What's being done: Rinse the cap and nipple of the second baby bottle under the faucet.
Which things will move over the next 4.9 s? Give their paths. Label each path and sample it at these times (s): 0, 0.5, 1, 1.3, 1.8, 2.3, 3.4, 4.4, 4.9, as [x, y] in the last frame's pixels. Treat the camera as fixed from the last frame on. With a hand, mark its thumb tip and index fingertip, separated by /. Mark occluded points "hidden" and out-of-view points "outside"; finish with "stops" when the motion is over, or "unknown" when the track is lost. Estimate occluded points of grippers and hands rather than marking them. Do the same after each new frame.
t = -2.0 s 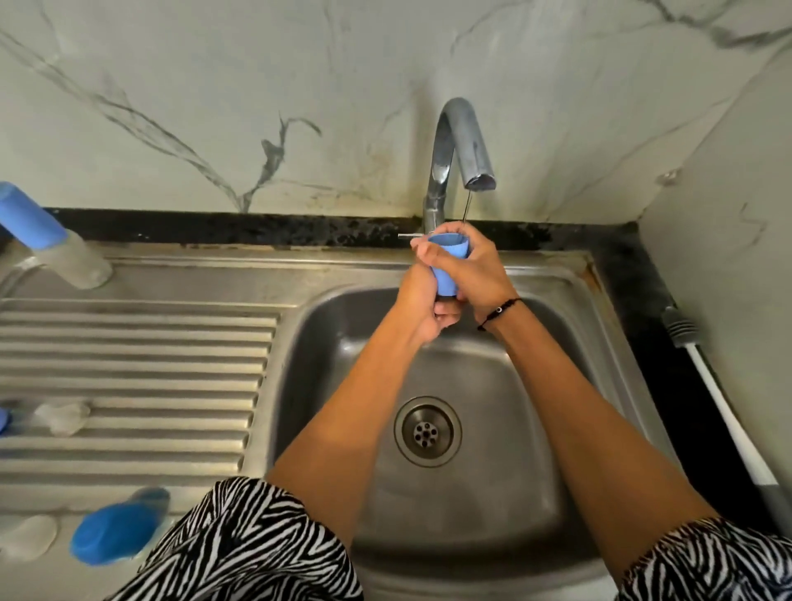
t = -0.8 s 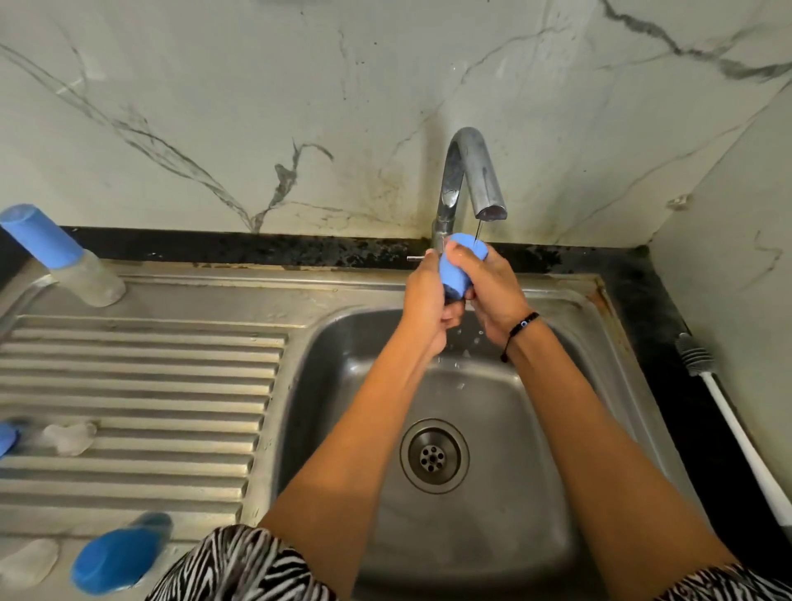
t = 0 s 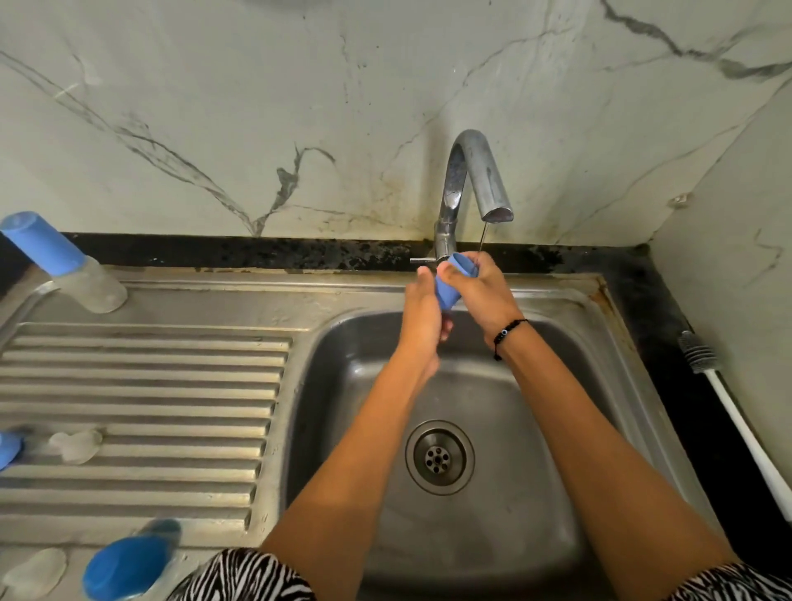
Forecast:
light blue bottle cap: [453, 280] [464, 266] [473, 278] [469, 284] [471, 278] [467, 285] [469, 279] [463, 285] [466, 277]
left hand: [420, 269]/[452, 291] [432, 304]/[449, 301] [439, 326]/[450, 322] [443, 330]/[452, 327] [440, 331]/[448, 328] [442, 335]/[454, 331] [449, 333]/[461, 329] [446, 343]/[461, 341] [445, 338]/[459, 335]
right hand: [438, 262]/[448, 259] [437, 284]/[453, 249] [454, 289]/[472, 256] [447, 297]/[467, 264] [448, 291]/[469, 262] [450, 297]/[468, 267] [488, 263]/[449, 289] [449, 295]/[465, 267] [455, 287]/[469, 258]

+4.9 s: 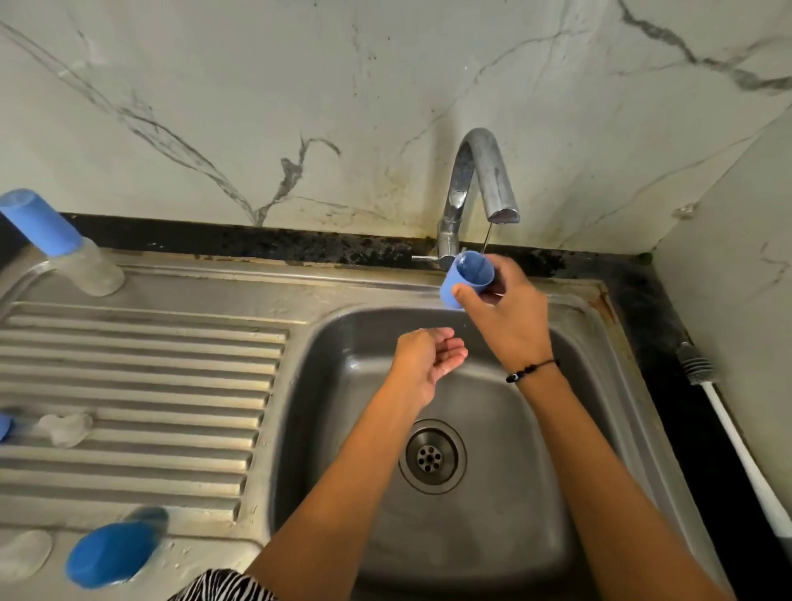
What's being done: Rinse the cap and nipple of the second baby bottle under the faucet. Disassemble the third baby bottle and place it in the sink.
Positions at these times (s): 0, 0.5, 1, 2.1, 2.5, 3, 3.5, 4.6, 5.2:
light blue bottle cap: [467, 278] [397, 360] [213, 403] [158, 415] [140, 419] stops
clear baby bottle body: [88, 269] [88, 269] [88, 269] [88, 269] [88, 269] [88, 269] [88, 269] [88, 269] [98, 285]
chrome faucet handle: [426, 258] [426, 258] [426, 258] [426, 258] [426, 258] [426, 258] [440, 246] [449, 250] [449, 250]
left hand: [442, 337]/[456, 335] [377, 380]/[387, 356] [171, 449]/[191, 433] [129, 420]/[161, 401] [342, 398]/[366, 390] [451, 334]/[466, 329] [446, 328]/[468, 316] [194, 290]/[220, 266] [20, 251]/[19, 233]
right hand: [455, 286]/[470, 259] [399, 382]/[405, 337] [218, 428]/[225, 376] [201, 416]/[210, 371] [379, 399]/[375, 374] [480, 291]/[466, 288] [444, 256]/[426, 251] [212, 268]/[232, 280] [0, 239]/[50, 213]

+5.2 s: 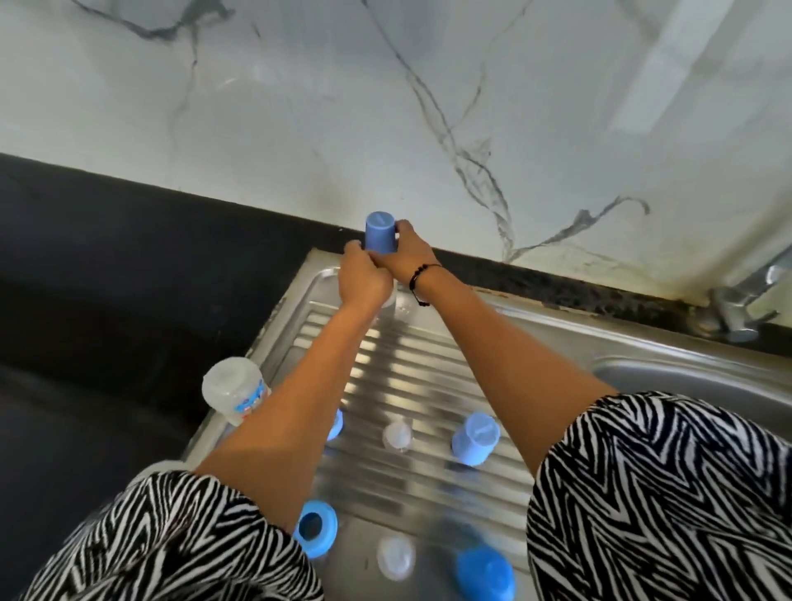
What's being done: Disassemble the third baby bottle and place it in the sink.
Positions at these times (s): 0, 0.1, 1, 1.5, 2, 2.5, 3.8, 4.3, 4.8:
clear baby bottle body: [387, 299] [391, 296] [790, 557] [754, 579] [702, 520] [687, 488] [774, 495] [682, 464] [610, 506]
light blue bottle cap: [380, 232] [388, 236] outside outside [719, 487] hidden [694, 561] stops
light blue bottle screw ring: hidden hidden outside outside [733, 480] [726, 472] outside outside outside
clear silicone bottle nipple: hidden hidden hidden outside [768, 468] [771, 464] outside outside outside
left hand: [374, 265]/[363, 248] [378, 272]/[373, 251] outside outside outside/[751, 491] [783, 527]/[709, 480] outside [696, 489]/[746, 537] [654, 523]/[647, 519]
right hand: [362, 252]/[386, 233] [370, 256]/[392, 237] outside outside [733, 501]/[744, 484] [755, 461]/[731, 472] outside outside outside

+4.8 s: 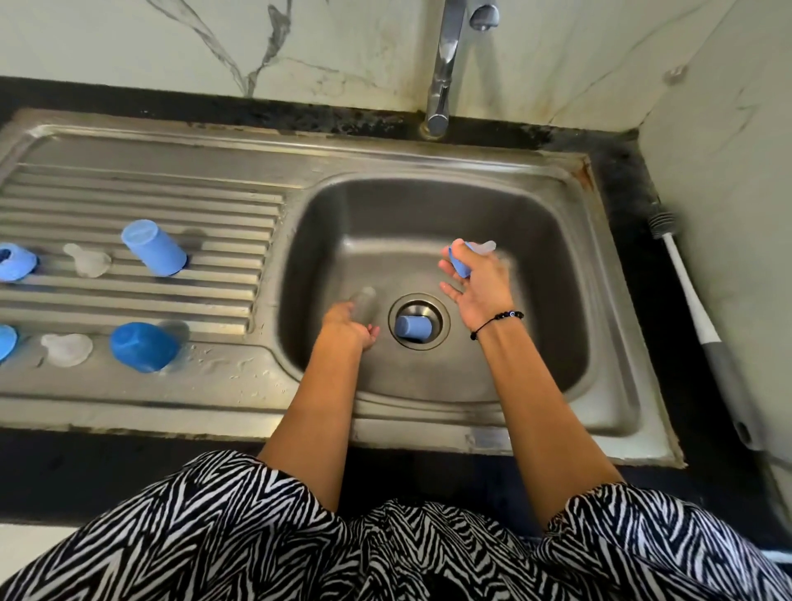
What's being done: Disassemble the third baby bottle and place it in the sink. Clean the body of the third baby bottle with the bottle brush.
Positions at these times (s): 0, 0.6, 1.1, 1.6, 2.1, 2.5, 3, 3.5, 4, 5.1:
clear baby bottle body: [361, 307] hidden hidden hidden hidden hidden hidden hidden [376, 332] [376, 332]
light blue bottle screw ring: [459, 260] [422, 237] [407, 234] [400, 250] [399, 245] [392, 233] [420, 248] [427, 262] [449, 335] [469, 350]
clear silicone bottle nipple: [481, 249] [445, 220] hidden hidden hidden hidden hidden hidden hidden hidden
left hand: [360, 301]/[368, 303] [418, 215]/[430, 219] [399, 201]/[418, 227] [392, 226]/[406, 248] [395, 227]/[407, 246] [392, 213]/[402, 237] [424, 211]/[434, 236] [402, 263]/[408, 262] [416, 339]/[403, 323] [512, 312]/[535, 315]
right hand: [449, 242]/[453, 245] [427, 228]/[422, 209] [425, 228]/[415, 238] [420, 244]/[405, 245] [415, 240]/[407, 237] [408, 236]/[391, 240] [422, 245]/[421, 232] [425, 274]/[430, 257] [450, 335]/[449, 338] [580, 300]/[576, 300]

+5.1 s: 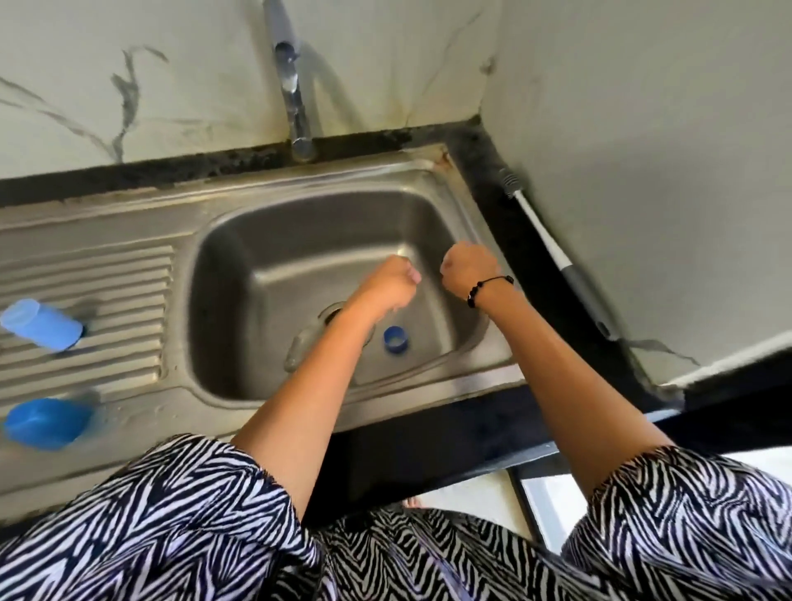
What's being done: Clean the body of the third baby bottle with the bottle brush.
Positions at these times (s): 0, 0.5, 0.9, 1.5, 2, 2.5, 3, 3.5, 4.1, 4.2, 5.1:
clear baby bottle body: [303, 346] [303, 346] [303, 346] [303, 346] [290, 320] [276, 292] [280, 271] [258, 272] [243, 253] [241, 246] [213, 232]
white and grey bottle brush: [558, 255] [547, 236] [533, 245] [372, 304] [388, 302] [402, 265] [388, 285] [376, 299] [364, 277] [361, 276] [349, 277]
left hand: [401, 289]/[421, 286] [517, 231]/[526, 235] [491, 235]/[512, 233] [307, 311]/[307, 312] [304, 328]/[283, 334] [278, 315]/[268, 280] [278, 279]/[240, 237] [238, 246]/[241, 256] [215, 249]/[243, 243] [226, 245]/[240, 235] [192, 210]/[229, 213]
right hand: [453, 263]/[453, 265] [556, 234]/[551, 231] [532, 231]/[532, 229] [357, 301]/[357, 283] [349, 292]/[365, 290] [349, 263]/[371, 272] [334, 273]/[356, 292] [318, 280]/[341, 298] [302, 264]/[328, 281] [303, 260]/[332, 285] [282, 256]/[313, 273]

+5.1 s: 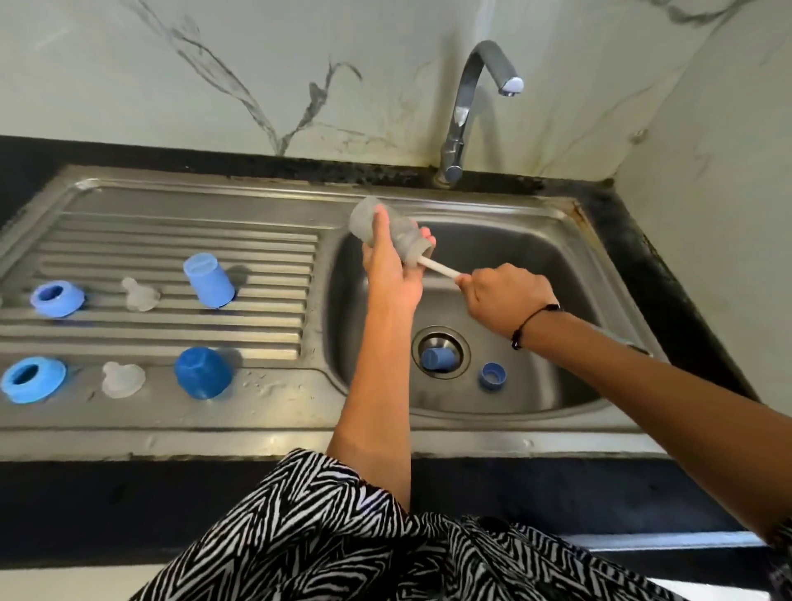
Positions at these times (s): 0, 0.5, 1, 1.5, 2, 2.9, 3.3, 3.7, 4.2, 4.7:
clear baby bottle body: [390, 230] [386, 223] [378, 215] [383, 207] [375, 205] [383, 210] [397, 225] [382, 229] [383, 226] [377, 204]
white and grey bottle brush: [514, 301] [518, 290] [485, 285] [486, 273] [469, 278] [492, 274] [498, 285] [498, 290] [487, 290] [488, 279]
left hand: [384, 206]/[400, 217] [381, 202]/[380, 207] [357, 206]/[376, 208] [363, 205]/[384, 201] [369, 204]/[371, 199] [372, 198]/[371, 204] [378, 205]/[360, 211] [392, 211]/[365, 215] [401, 211]/[361, 221] [395, 185]/[351, 198]
right hand: [458, 266]/[472, 290] [457, 259]/[477, 284] [432, 250]/[450, 274] [437, 242]/[454, 267] [422, 244]/[442, 274] [442, 245]/[457, 264] [445, 252]/[462, 272] [446, 262]/[460, 274] [453, 268]/[455, 271] [441, 239]/[449, 243]

